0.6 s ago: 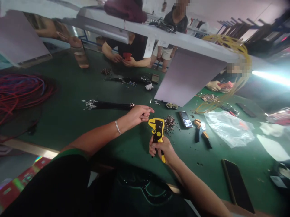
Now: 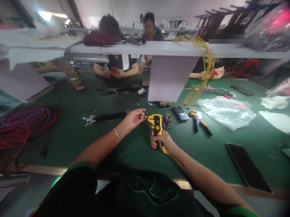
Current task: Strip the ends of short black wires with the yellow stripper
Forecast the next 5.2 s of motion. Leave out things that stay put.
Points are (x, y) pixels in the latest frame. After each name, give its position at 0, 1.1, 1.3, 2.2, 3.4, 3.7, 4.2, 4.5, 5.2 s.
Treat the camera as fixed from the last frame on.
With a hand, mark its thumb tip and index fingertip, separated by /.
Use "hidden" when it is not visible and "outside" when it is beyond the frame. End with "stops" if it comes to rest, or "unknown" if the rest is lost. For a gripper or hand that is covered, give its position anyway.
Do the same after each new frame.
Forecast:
yellow and black wire stripper: (157, 127) (163, 124) (162, 126) (158, 128) (157, 129) (157, 129) (157, 132) (158, 137) (155, 145)
short black wire with white tip: (140, 110) (145, 110) (144, 112) hidden hidden hidden (138, 113) (138, 111) (146, 115)
left hand: (143, 111)/(145, 110) (149, 108)/(149, 108) (148, 111)/(145, 116) (111, 128)/(114, 125) (113, 127)/(111, 116) (128, 126)/(129, 118) (139, 112)/(141, 112) (140, 112)/(142, 110) (147, 117)/(149, 118)
right hand: (153, 138)/(154, 135) (158, 134)/(159, 130) (157, 136)/(158, 131) (153, 139)/(155, 135) (153, 141)/(154, 137) (152, 141)/(153, 137) (151, 145)/(152, 142) (153, 150)/(154, 147) (154, 153)/(155, 152)

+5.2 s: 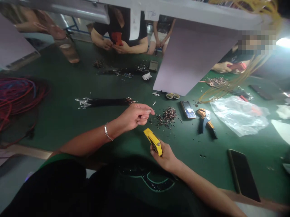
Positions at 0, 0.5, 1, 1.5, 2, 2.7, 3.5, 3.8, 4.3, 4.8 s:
yellow and black wire stripper: (155, 143) (153, 135) (157, 134) (158, 131) (160, 131) (162, 131) (165, 130) (174, 129) (183, 126) (188, 125)
short black wire with white tip: (150, 110) (148, 107) (147, 108) (145, 108) (146, 108) (146, 108) (140, 100) (144, 102) (154, 115) (156, 120)
left hand: (152, 112)/(153, 114) (149, 108)/(150, 110) (148, 112)/(149, 111) (147, 111)/(149, 111) (147, 110)/(149, 111) (147, 110)/(148, 111) (143, 101)/(144, 103) (147, 104)/(148, 106) (156, 116)/(159, 118) (159, 126)/(160, 123)
right hand: (152, 152)/(153, 151) (152, 147)/(152, 145) (153, 146)/(154, 142) (154, 146)/(156, 143) (156, 145)/(156, 141) (157, 146)/(157, 141) (159, 142)/(160, 135) (165, 143)/(162, 133) (173, 139)/(169, 128) (179, 140)/(174, 129)

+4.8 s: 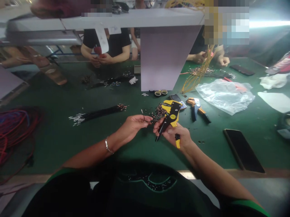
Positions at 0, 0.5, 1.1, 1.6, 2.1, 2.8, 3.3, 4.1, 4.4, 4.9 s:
yellow and black wire stripper: (173, 116) (174, 117) (163, 125) (160, 128) stops
short black wire with white tip: (145, 119) (141, 123) (130, 116) (132, 119) (132, 120) stops
left hand: (149, 124)/(150, 121) (153, 132)/(152, 132) (143, 118)/(143, 118) (145, 120)/(146, 120) (143, 120)/(145, 123) stops
right hand: (168, 132)/(161, 123) (168, 133)/(161, 123) (163, 143)/(154, 134) (162, 146)/(152, 138) (159, 146)/(151, 139) (159, 146)/(152, 138) (158, 146)/(152, 139) (158, 145)/(155, 140) stops

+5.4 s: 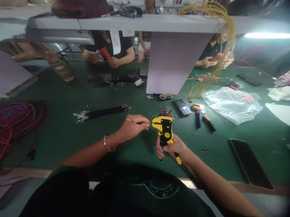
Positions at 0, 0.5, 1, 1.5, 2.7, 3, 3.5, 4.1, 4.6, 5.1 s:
yellow and black wire stripper: (166, 134) (167, 134) (166, 134) (167, 132) (152, 140) (147, 149) stops
short black wire with white tip: (138, 123) (138, 123) (137, 121) (142, 107) (133, 102) (134, 102) (146, 113) (155, 124) (156, 127) (154, 124)
left hand: (149, 124)/(152, 127) (149, 124)/(151, 127) (149, 123)/(151, 124) (146, 112)/(148, 112) (136, 104)/(138, 105) (137, 105)/(139, 105) (149, 116)/(151, 116) (157, 128)/(159, 130) (158, 130)/(159, 132) (155, 127)/(157, 128)
right hand: (164, 150)/(160, 144) (162, 149)/(161, 146) (162, 148)/(161, 145) (161, 145)/(161, 142) (156, 149)/(154, 143) (153, 153)/(150, 146) (153, 139)/(151, 136) (163, 138)/(160, 143) stops

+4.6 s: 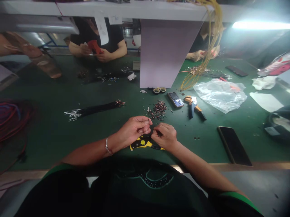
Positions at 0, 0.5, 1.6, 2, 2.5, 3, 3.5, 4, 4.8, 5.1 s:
yellow and black wire stripper: (143, 142) (143, 142) (140, 143) (142, 143) (159, 126) (169, 122) (160, 125) (159, 123) (156, 125) (156, 125)
short black wire with white tip: (149, 120) (146, 117) (135, 104) (124, 97) (120, 93) (122, 94) (126, 98) stops
left hand: (151, 122)/(152, 124) (148, 120)/(149, 120) (137, 104)/(138, 106) (127, 98)/(129, 98) (122, 94)/(124, 94) (124, 96)/(127, 95) (127, 98)/(129, 98) stops
right hand: (155, 130)/(153, 134) (155, 129)/(154, 134) (146, 137)/(144, 138) (149, 147)/(144, 138) (162, 133)/(158, 124) (167, 135)/(162, 126) (161, 147)/(148, 131) (159, 147)/(146, 131) (150, 143)/(145, 132) (150, 143)/(145, 133)

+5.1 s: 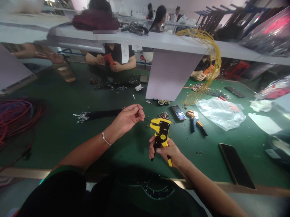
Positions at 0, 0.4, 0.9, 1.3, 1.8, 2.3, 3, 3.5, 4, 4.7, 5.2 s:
yellow and black wire stripper: (162, 135) (162, 135) (163, 135) (162, 135) (159, 138) (155, 145) (160, 142) (165, 135) (154, 141) (166, 118) (172, 117)
short black wire with white tip: (138, 107) (138, 108) (138, 108) (139, 109) (141, 109) (145, 118) (145, 120) (140, 112) (137, 109) (142, 114) (142, 118)
left hand: (139, 108)/(141, 108) (140, 109)/(142, 109) (140, 109)/(142, 109) (140, 109)/(143, 110) (142, 112)/(146, 111) (146, 121)/(147, 123) (147, 123)/(146, 125) (142, 114)/(142, 116) (139, 111)/(140, 111) (144, 114)/(146, 114) (149, 124)/(149, 125)
right hand: (157, 151)/(152, 141) (156, 151)/(152, 142) (156, 150)/(153, 143) (155, 150)/(155, 146) (151, 152)/(152, 149) (157, 161)/(155, 158) (159, 162)/(155, 155) (164, 150)/(162, 145) (157, 150)/(155, 145) (158, 131)/(156, 122) (163, 131)/(161, 121)

